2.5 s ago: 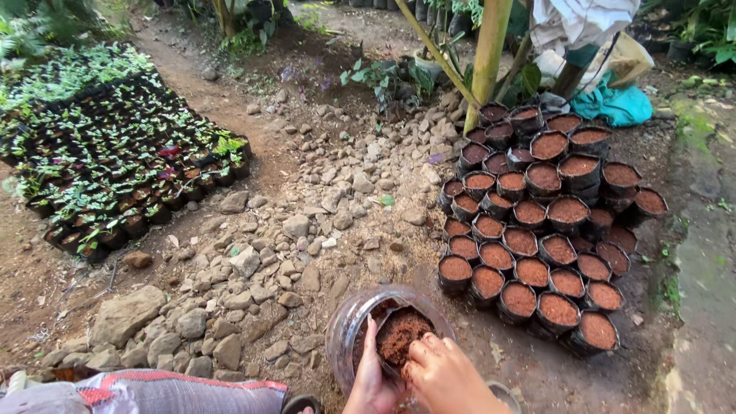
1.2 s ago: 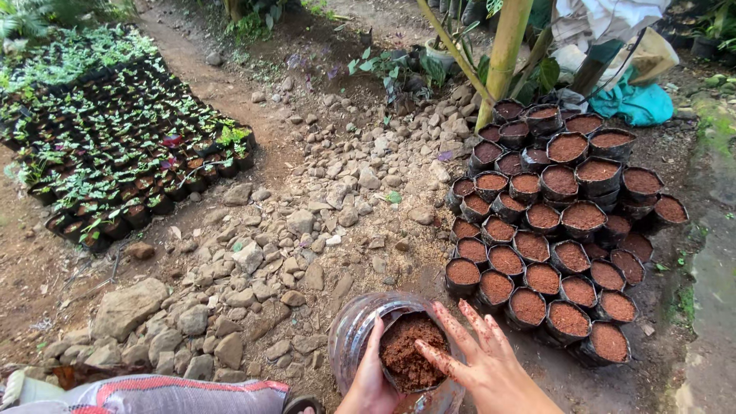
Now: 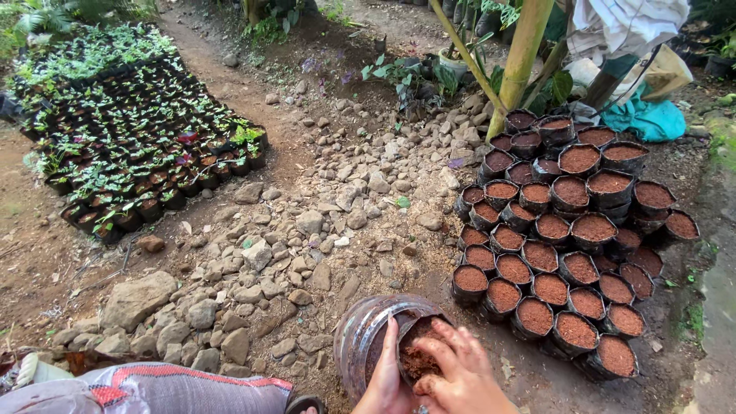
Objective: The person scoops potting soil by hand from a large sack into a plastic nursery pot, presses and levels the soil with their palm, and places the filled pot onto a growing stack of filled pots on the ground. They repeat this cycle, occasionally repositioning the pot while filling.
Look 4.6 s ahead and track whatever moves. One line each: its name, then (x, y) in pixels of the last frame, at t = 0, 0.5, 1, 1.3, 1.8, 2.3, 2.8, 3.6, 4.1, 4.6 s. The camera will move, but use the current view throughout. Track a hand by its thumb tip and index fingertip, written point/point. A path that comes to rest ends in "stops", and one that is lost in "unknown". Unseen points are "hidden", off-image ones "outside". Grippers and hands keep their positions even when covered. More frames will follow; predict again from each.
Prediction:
black plastic nursery pot filled with soil: (425, 351) (432, 358) (432, 361) (433, 364) (432, 367) (437, 373) (429, 365) (432, 370) stops
left hand: (390, 319)/(434, 322) (391, 323)/(431, 325) (393, 326)/(435, 329) (394, 328)/(435, 333) (397, 328)/(436, 330) (404, 328)/(432, 322) (393, 321)/(434, 319) (397, 326)/(434, 321) stops
right hand: (423, 399)/(422, 387) (448, 404)/(423, 370) (438, 400)/(415, 371) (431, 411)/(406, 382) (440, 402)/(418, 370) (431, 393)/(410, 366) (436, 409)/(419, 383) (442, 394)/(436, 354) (440, 399)/(439, 350) (427, 402)/(426, 352)

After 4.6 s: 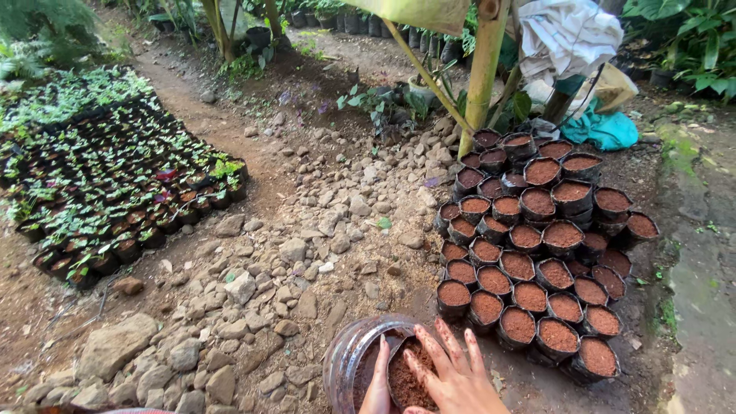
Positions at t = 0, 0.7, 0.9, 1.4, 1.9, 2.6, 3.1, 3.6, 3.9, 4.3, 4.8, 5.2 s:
black plastic nursery pot filled with soil: (419, 375) (419, 367) (408, 363) (414, 361) (419, 374) (421, 367) (423, 366) (420, 364) (423, 367) (426, 363) (425, 353) (417, 365)
left hand: (382, 337)/(412, 328) (379, 334)/(411, 327) (370, 336)/(402, 329) (374, 340)/(408, 334) (379, 339)/(410, 335) (382, 340)/(412, 337) (381, 336)/(417, 332) (378, 337)/(418, 335) (381, 340)/(421, 338) (389, 335)/(428, 337) (385, 329)/(423, 333) (377, 341)/(417, 344)
right hand: (412, 400)/(409, 353) (407, 399)/(393, 373) (436, 372)/(446, 369) (449, 363)/(457, 364) (443, 340)/(445, 330) (447, 383)/(412, 348) (418, 398)/(399, 367) (460, 396)/(430, 363) (453, 397)/(424, 360) (452, 383)/(408, 348) (453, 391)/(407, 364) (482, 403)/(423, 369)

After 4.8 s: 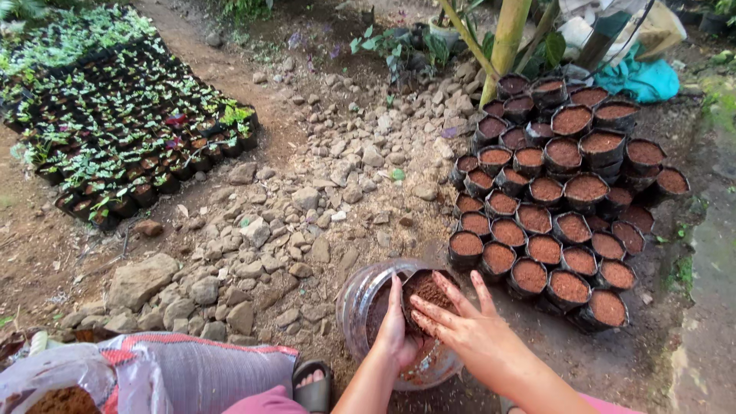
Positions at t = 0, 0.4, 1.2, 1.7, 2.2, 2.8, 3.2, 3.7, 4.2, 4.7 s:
black plastic nursery pot filled with soil: (430, 304) (421, 314) (427, 325) (418, 313) (422, 313) (416, 309) (420, 310) (429, 316) (435, 325) (434, 324)
left hand: (391, 280)/(429, 286) (384, 291)/(422, 295) (388, 292)/(424, 296) (377, 298)/(408, 291) (378, 302)/(407, 291) (375, 302)/(400, 299) (379, 302)/(409, 296) (383, 299)/(421, 300) (392, 295)/(426, 304) (395, 295)/(427, 305)
right hand: (455, 338)/(412, 312) (482, 350)/(427, 318) (475, 339)/(433, 300) (458, 352)/(433, 308) (455, 315)/(464, 312) (458, 339)/(439, 300) (460, 335)/(442, 288) (473, 339)/(438, 288) (474, 338)/(429, 293) (461, 339)/(418, 299)

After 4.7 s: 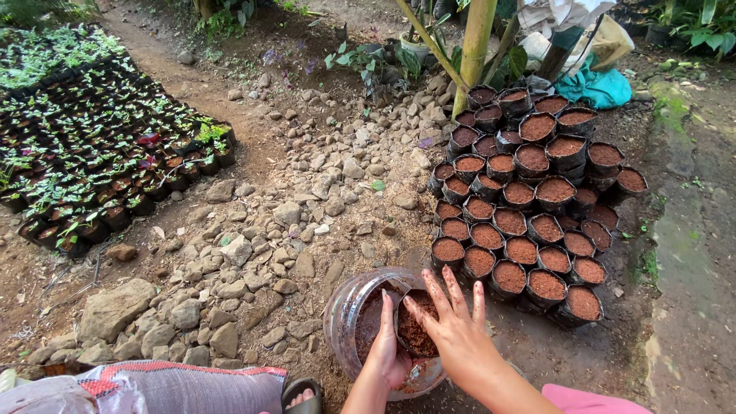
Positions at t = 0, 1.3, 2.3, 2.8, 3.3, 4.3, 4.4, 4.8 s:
black plastic nursery pot filled with soil: (423, 323) (424, 323) (418, 321) (417, 320) (411, 311) (410, 318) stops
left hand: (383, 298)/(415, 306) (385, 295)/(419, 303) (380, 295)/(414, 305) (382, 295)/(419, 303) (371, 294)/(404, 290) stops
right hand: (450, 335)/(406, 299) (457, 330)/(408, 300) (438, 346)/(400, 325) (443, 344)/(404, 325) (442, 308)/(457, 317) (403, 355)/(401, 308) (405, 352)/(404, 305) (405, 347)/(411, 298)

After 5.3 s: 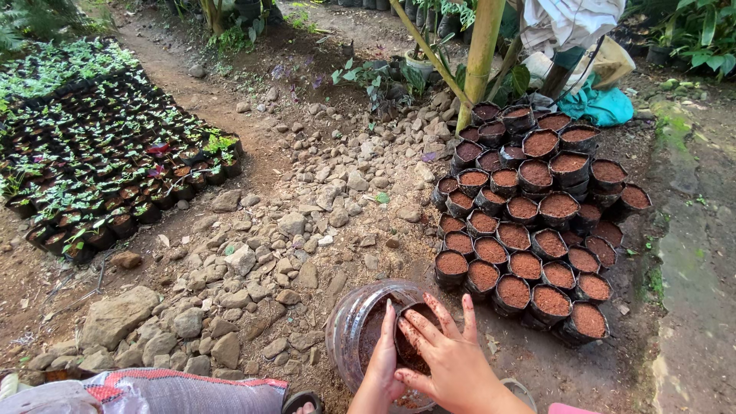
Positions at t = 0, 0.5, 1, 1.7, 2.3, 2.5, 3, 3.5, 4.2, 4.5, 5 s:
black plastic nursery pot filled with soil: (423, 337) (409, 328) (418, 335) (413, 332) (421, 319) (418, 336) (414, 331) (416, 332) (419, 334) (409, 328) (413, 332)
left hand: (385, 307)/(422, 310) (372, 305)/(403, 305) (381, 309)/(417, 314) (376, 308)/(410, 308) (376, 310)/(412, 311) (379, 312)/(414, 314) (374, 308)/(408, 310) (379, 310)/(411, 308) (381, 308)/(415, 310) (373, 307)/(407, 305) (376, 308)/(411, 311)
right hand: (399, 373)/(407, 320) (408, 404)/(402, 347) (406, 391)/(401, 334) (412, 364)/(413, 315) (454, 320)/(460, 320) (449, 317)/(450, 307) (413, 370)/(407, 322) (415, 362)/(418, 310) (399, 370)/(400, 321) (413, 377)/(409, 323) (418, 400)/(404, 349)

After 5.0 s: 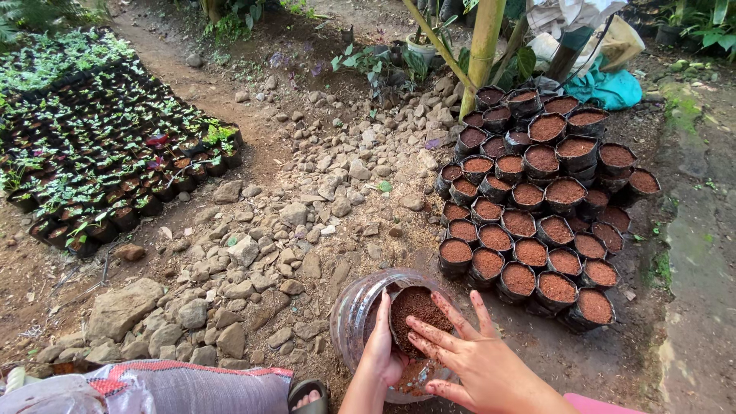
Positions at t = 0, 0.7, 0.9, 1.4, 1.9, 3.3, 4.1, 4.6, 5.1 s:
left hand: (382, 296)/(417, 299) (378, 297)/(408, 294) (381, 298)/(411, 296) (382, 298)/(413, 298) (387, 297)/(412, 299) (375, 298)/(401, 294) (380, 298)/(416, 299) stops
right hand: (427, 388)/(412, 337) (445, 322)/(459, 320) (454, 310)/(460, 303) (441, 327)/(431, 295) (427, 332)/(426, 293) (443, 328)/(456, 330) (432, 322)/(425, 295) (412, 339)/(412, 295) (396, 383)/(391, 318)

